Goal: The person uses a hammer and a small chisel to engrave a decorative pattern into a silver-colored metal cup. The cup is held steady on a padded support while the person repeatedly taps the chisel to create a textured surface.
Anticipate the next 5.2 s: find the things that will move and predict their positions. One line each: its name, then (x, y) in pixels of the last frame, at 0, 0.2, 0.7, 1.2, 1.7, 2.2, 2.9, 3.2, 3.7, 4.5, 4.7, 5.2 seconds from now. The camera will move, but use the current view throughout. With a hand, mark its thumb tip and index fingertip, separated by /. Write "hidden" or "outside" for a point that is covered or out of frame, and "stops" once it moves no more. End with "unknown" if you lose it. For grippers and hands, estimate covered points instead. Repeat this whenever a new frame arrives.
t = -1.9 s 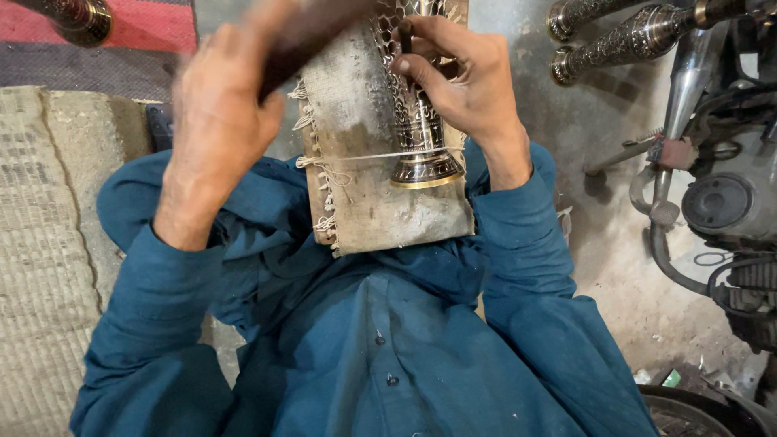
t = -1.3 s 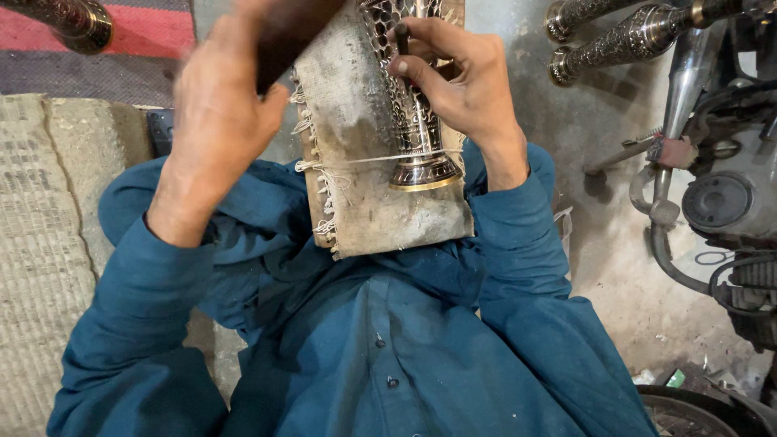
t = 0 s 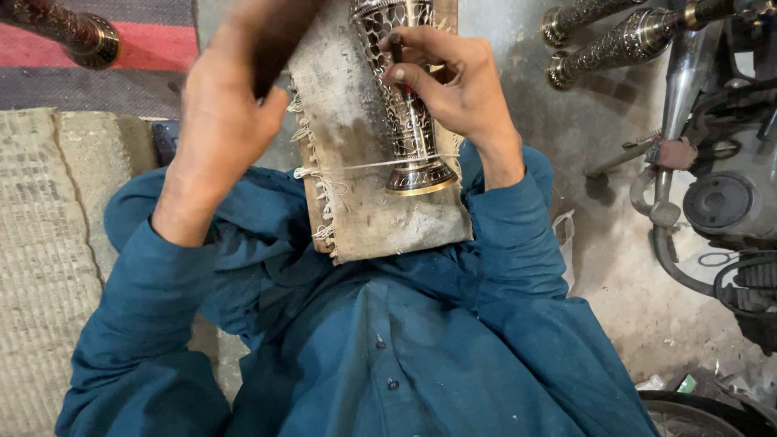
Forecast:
dark wooden mallet: (282, 36) (263, 32) (228, 76) (270, 59) (287, 71) (265, 52) (270, 46) (284, 51) (264, 30) (284, 46) (284, 45) (272, 27)
small metal chisel: (396, 55) (396, 55) (411, 63) (392, 68) (373, 82) (382, 61) stops
left hand: (273, 82)/(256, 16) (270, 78)/outside (306, 130)/(268, 79) (275, 113)/(251, 69) (245, 117)/(259, 42) (260, 111)/(242, 41) (259, 105)/(251, 17) (233, 99)/(249, 20) (254, 86)/outside (240, 87)/(249, 12) (238, 87)/(259, 5) (247, 84)/(259, 6)
right hand: (397, 70)/(392, 41) (399, 71)/(394, 43) (410, 80)/(403, 53) (392, 81)/(384, 55) (379, 91)/(364, 64) (380, 78)/(374, 48) stops

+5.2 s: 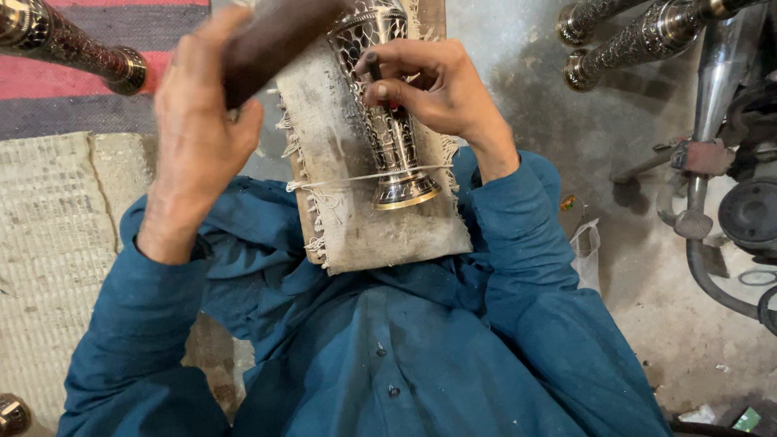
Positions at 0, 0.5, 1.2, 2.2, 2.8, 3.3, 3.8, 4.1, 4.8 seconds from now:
dark wooden mallet: (267, 49) (229, 70) (283, 83) (282, 80) (282, 75) (263, 60) (236, 47) (271, 68) (270, 67)
small metal chisel: (375, 73) (387, 75) (371, 89) (366, 83) stops
left hand: (250, 103)/(250, 31) (294, 128)/(257, 74) (236, 125)/(250, 56) (234, 131)/(249, 57) (234, 121)/(250, 51) (227, 105)/(223, 34) (240, 99)/(206, 13) (223, 110)/(239, 44) (216, 98)/(241, 33)
right hand: (378, 89)/(367, 64) (388, 88)/(376, 67) (374, 105)/(361, 78) (365, 92)/(355, 61) (367, 89)/(355, 64) (366, 89)/(356, 63) (365, 92)/(352, 70) stops

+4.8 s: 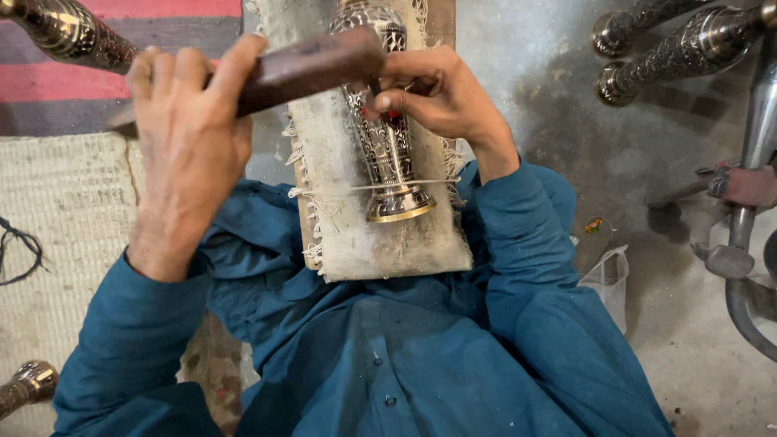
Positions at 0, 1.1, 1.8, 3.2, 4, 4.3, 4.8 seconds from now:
dark wooden mallet: (282, 76) (123, 247) hidden hidden hidden hidden hidden
small metal chisel: (375, 89) (510, 47) hidden hidden hidden hidden hidden
left hand: (232, 104)/(251, 44) (168, 256)/(132, 251) (269, 230)/(270, 218) (281, 268)/(263, 250) (282, 257)/(253, 233) (279, 259)/(246, 231) (301, 264)/(261, 223)
right hand: (376, 104)/(364, 82) (479, 29)/(499, 34) (641, 220)/(627, 240) (640, 299)/(620, 333) (589, 285)/(578, 310) (505, 394)/(501, 419) (509, 346)/(504, 366)

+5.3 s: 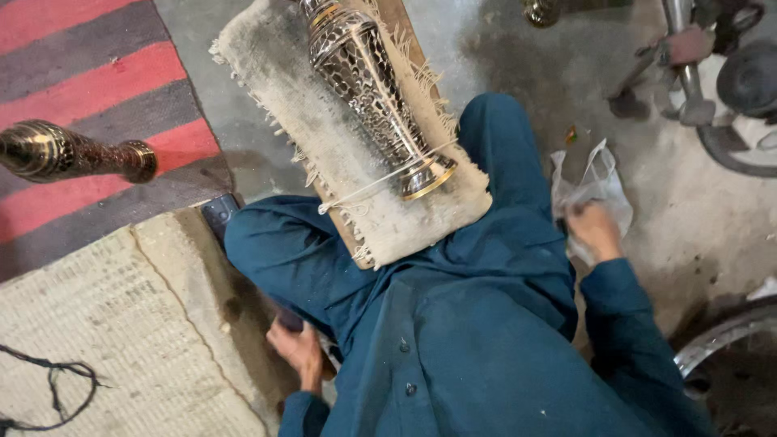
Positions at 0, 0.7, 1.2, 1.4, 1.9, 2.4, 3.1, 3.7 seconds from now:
dark wooden mallet: (289, 320) (276, 278) (249, 170) (252, 150) (273, 113) hidden hidden hidden
small metal chisel: hidden (419, 66) (393, 78) (392, 78) (375, 91) hidden hidden (379, 95)
left hand: (300, 299)/(259, 297) (308, 251)/(288, 254) (299, 215)/(259, 188) (287, 194)/(248, 163) (240, 144)/(242, 123) (249, 127)/(239, 133) (238, 130)/(233, 131) (224, 126)/(224, 124)
right hand: (557, 200)/(569, 209) (415, 73)/(413, 50) (388, 93)/(385, 59) (386, 91)/(385, 61) (387, 89)/(387, 87) (392, 90)/(393, 86) (383, 96)/(386, 90) (381, 96)/(386, 92)

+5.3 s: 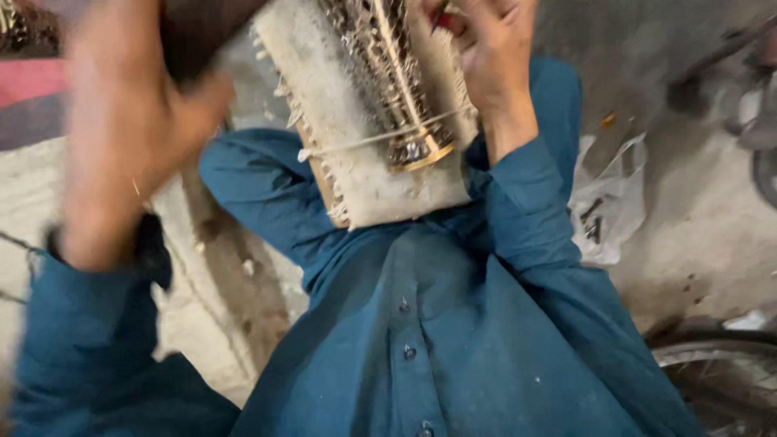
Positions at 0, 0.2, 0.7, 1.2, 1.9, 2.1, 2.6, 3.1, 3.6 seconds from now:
dark wooden mallet: (200, 30) (235, 106) (230, 141) (240, 80) (233, 70) (238, 66) (253, 55) (257, 50) (212, 46)
small metal chisel: hidden (393, 7) (363, 14) (341, 20) (341, 26) (342, 28) (346, 29) stops
left hand: (196, 84)/(167, 29) (281, 152)/(237, 112) (292, 185)/(249, 158) (257, 127)/(201, 59) (245, 127)/(209, 37) (239, 126)/(204, 35) (236, 119)/(205, 28) (237, 112)/(197, 31) (232, 105)/(190, 11)

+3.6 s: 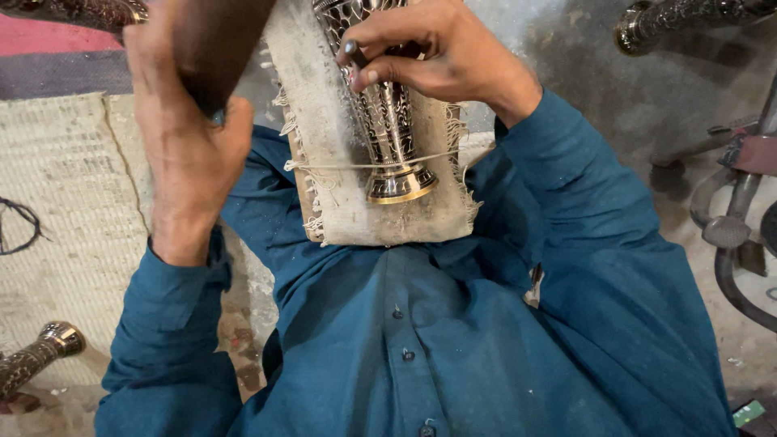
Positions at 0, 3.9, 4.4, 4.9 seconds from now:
dark wooden mallet: (221, 46) (270, 73) (233, 80) (238, 77)
small metal chisel: (358, 58) hidden (355, 38) (358, 39)
left hand: (231, 103)/(204, 11) (264, 124)/(225, 60) (261, 120)/(219, 50) (266, 118)/(227, 51)

